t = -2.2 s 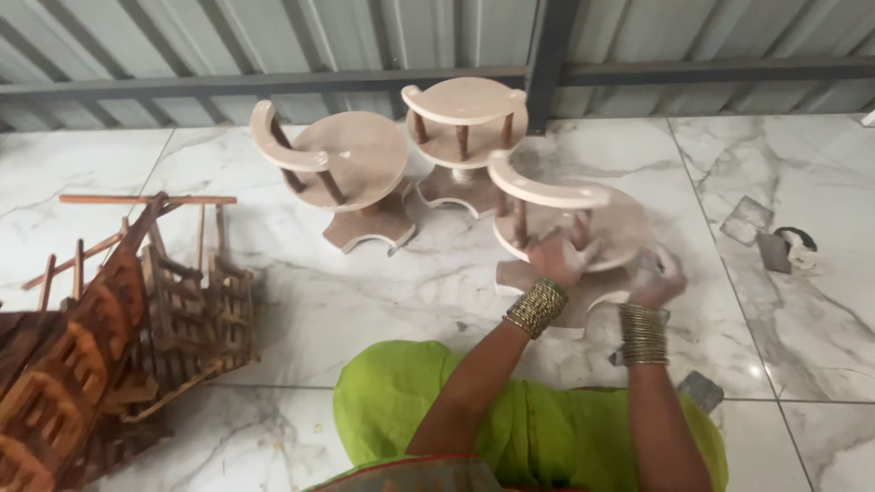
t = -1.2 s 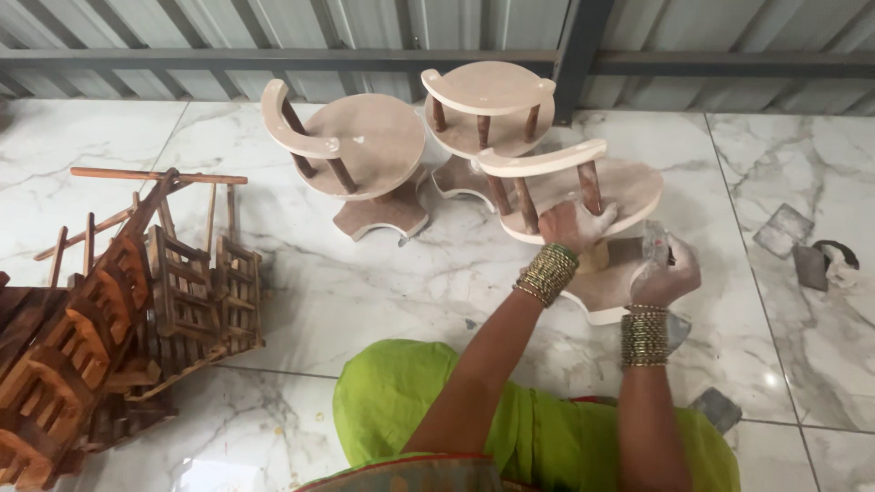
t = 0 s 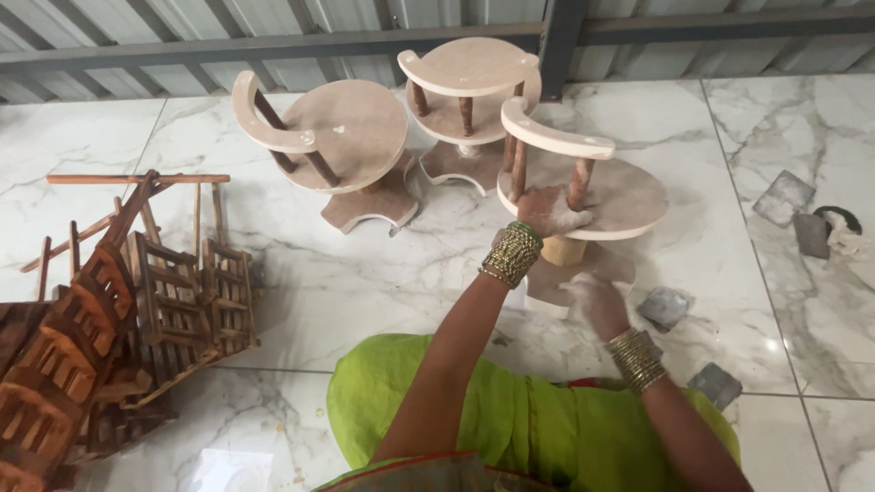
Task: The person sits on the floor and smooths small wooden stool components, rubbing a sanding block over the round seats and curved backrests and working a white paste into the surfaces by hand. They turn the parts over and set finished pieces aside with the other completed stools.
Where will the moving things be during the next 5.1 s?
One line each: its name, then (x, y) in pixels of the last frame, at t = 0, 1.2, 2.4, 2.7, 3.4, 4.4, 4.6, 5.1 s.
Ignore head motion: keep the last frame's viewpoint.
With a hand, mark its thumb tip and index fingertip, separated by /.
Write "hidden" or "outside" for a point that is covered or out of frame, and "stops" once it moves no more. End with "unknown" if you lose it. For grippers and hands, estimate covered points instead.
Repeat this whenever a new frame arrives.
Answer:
small wooden stool with curved backrest: (582, 202) (552, 238) (544, 229) (543, 238) (557, 252) (611, 221) (618, 237) (621, 238)
small grey sanding piece: (580, 286) (605, 260) (551, 161) (606, 183) (644, 300) hidden hidden hidden
left hand: (594, 219)/(571, 209) (525, 252)/(476, 241) (509, 246)/(475, 231) (513, 249)/(474, 233) (514, 257)/(476, 235) (569, 253)/(554, 207) stops
right hand: (576, 284)/(567, 279) (606, 260)/(594, 251) (533, 162)/(524, 155) (587, 171)/(587, 167) (638, 277)/(649, 269) (637, 268)/(636, 254) (630, 278)/(625, 262) (624, 273)/(617, 263)

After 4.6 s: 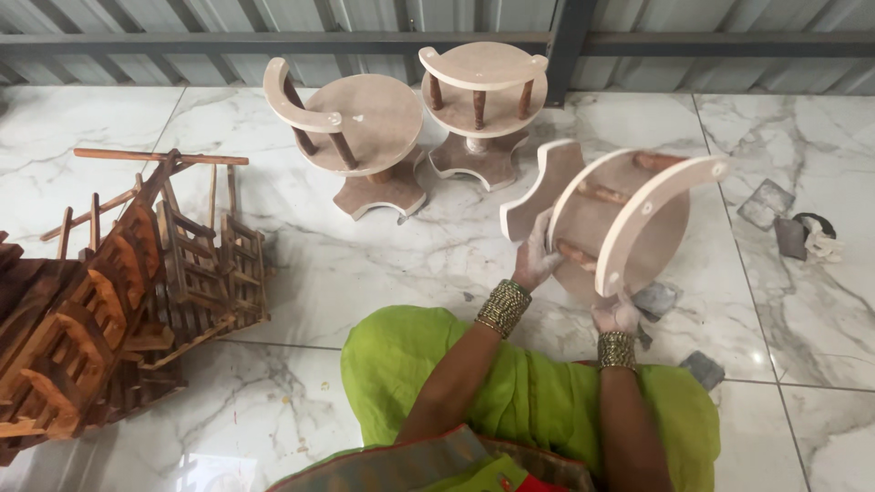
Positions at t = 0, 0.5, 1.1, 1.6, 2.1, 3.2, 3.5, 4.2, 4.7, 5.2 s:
small wooden stool with curved backrest: (612, 221) (617, 220) (606, 226) (589, 236) (672, 211) (812, 288) (812, 292) (783, 285) stops
small wooden stool with curved backrest: (483, 100) (483, 100) (483, 100) (483, 100) (483, 100) (486, 96) (487, 94) (536, 174) (561, 182) (562, 195)
left hand: (565, 250)/(553, 204) (565, 245)/(555, 199) (562, 238)/(566, 183) (568, 203)/(556, 186) (542, 242)/(538, 201) (510, 85)/(515, 51) (535, 102)/(515, 66) (524, 256)/(529, 236) (499, 242)/(500, 241) (482, 243)/(481, 246)
right hand: (624, 269)/(619, 254) (618, 264)/(612, 255) (645, 262)/(634, 245) (651, 268)/(665, 243) (705, 250)/(722, 237) (820, 300)/(827, 292) (832, 308)/(829, 301) (674, 219)/(679, 208) (608, 158)/(616, 151) (616, 187)/(624, 190)

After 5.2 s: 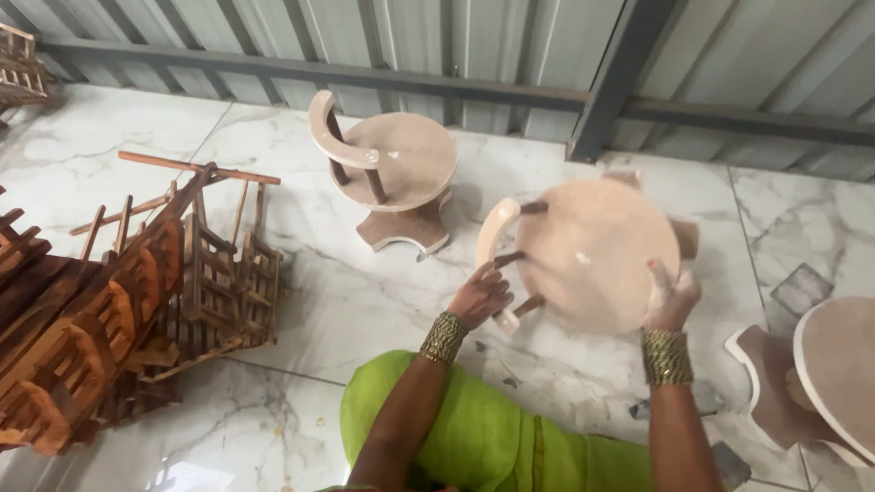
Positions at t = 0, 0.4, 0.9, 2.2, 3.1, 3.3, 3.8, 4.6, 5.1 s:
small wooden stool with curved backrest: (591, 257) (592, 262) (575, 274) (574, 277) (565, 275) stops
small grey sanding piece: hidden hidden hidden (572, 263) (522, 212) (567, 175) (569, 169) (577, 191) (554, 204)
left hand: (504, 299)/(502, 301) (502, 275)/(504, 276) (523, 247)/(539, 240) (519, 277)/(522, 266) (532, 286)/(530, 281) (533, 286)/(531, 276) (534, 287)/(533, 274) (539, 285)/(537, 268) (541, 286)/(541, 267)
right hand: (653, 259)/(661, 264) (672, 271)/(672, 266) (649, 274)/(641, 270) (564, 265)/(572, 266) (534, 227)/(520, 220) (576, 177)/(565, 173) (574, 162)/(566, 160) (573, 182)/(581, 170) (543, 206)/(544, 196)

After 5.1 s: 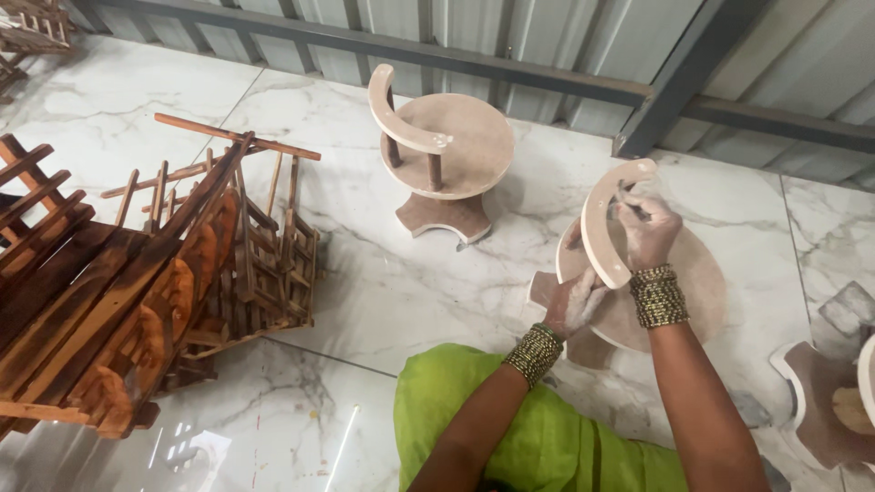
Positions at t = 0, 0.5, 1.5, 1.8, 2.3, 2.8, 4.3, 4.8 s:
small wooden stool with curved backrest: (637, 273) (631, 274) (638, 275) (634, 275) (635, 275) (637, 274) (635, 274) (604, 208)
small grey sanding piece: (632, 202) (665, 247) (624, 229) (638, 287) (675, 363) (697, 354) (674, 351) (770, 289)
left hand: (603, 287)/(604, 267) (601, 288)/(599, 267) (604, 288)/(603, 267) (603, 290)/(602, 269) (574, 259)/(573, 211) (598, 261)/(590, 241) (706, 349)/(708, 321) (662, 223)/(669, 200)
right hand: (619, 203)/(622, 193) (671, 244)/(671, 230) (618, 227)/(618, 217) (645, 282)/(641, 273) (678, 360)/(682, 350) (702, 347)/(692, 348) (698, 356)/(699, 341) (780, 276)/(788, 272)

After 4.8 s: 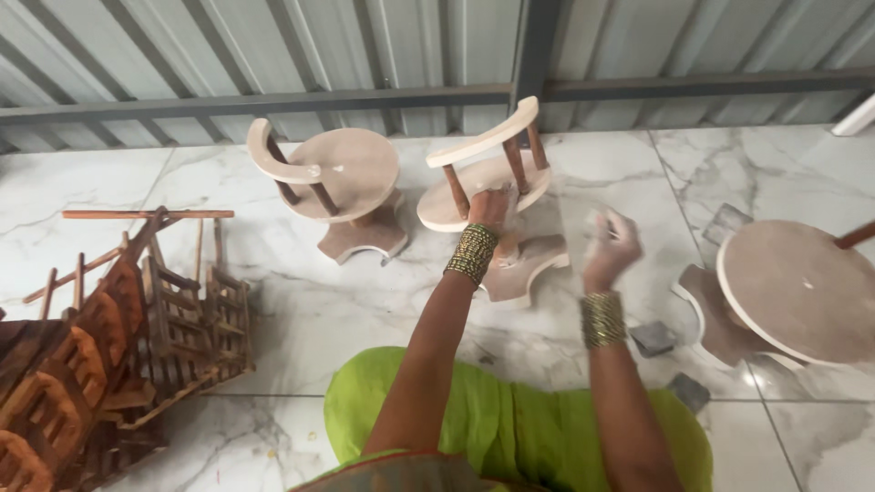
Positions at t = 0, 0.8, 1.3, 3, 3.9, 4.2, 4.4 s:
small wooden stool with curved backrest: (488, 195) (497, 212) (516, 236) (703, 177) stops
small wooden stool with curved backrest: (339, 180) (339, 180) (339, 180) (339, 180) (498, 222) (550, 245) (552, 247)
small grey sanding piece: (599, 224) (539, 225) (544, 271) hidden (653, 300) (600, 258) (582, 230)
left hand: (513, 194)/(514, 174) (521, 231)/(523, 207) (558, 281)/(562, 260) (337, 162)/(290, 175) (437, 165)/(449, 168) (501, 163)/(515, 171) (503, 167)/(518, 176)
right hand: (601, 212)/(608, 207) (546, 214)/(545, 210) (562, 258)/(563, 246) (713, 233)/(712, 235) (649, 290)/(654, 286) (598, 255)/(601, 250) (575, 228)/(584, 225)

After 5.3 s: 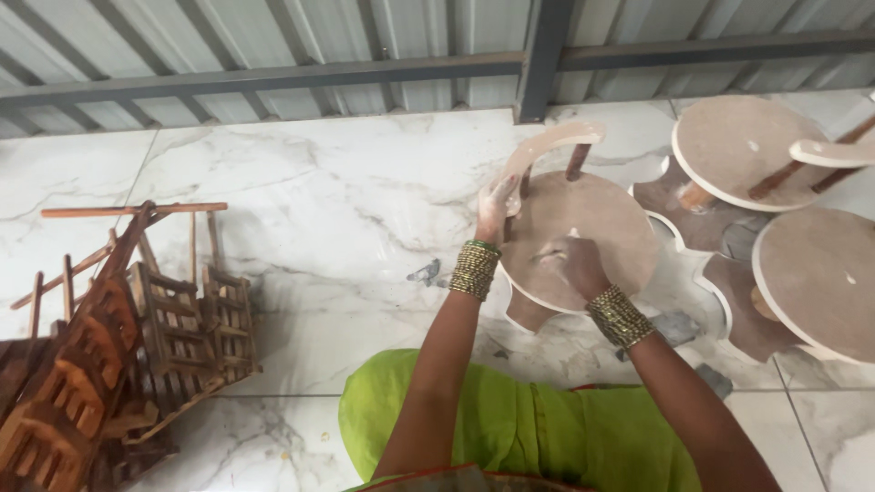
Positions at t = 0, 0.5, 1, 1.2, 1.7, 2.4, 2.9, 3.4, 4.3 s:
small grey sanding piece: (552, 254) (644, 196) (613, 312) (537, 304) (730, 266) (534, 184) (512, 203) (544, 141) (539, 133)
left hand: (514, 172)/(523, 172) (533, 174)/(513, 151) (526, 174)/(513, 139) (523, 177)/(516, 144) (528, 157)/(525, 145) (518, 144)/(532, 125) (505, 202)/(515, 192) (523, 241)/(500, 205) (525, 240)/(496, 209)
right hand: (561, 241)/(558, 235) (641, 198)/(633, 194) (606, 315)/(604, 294) (539, 326)/(541, 297) (720, 265)/(730, 265) (532, 177)/(536, 171) (533, 205)/(517, 195) (557, 152)/(539, 142) (534, 134)/(531, 132)

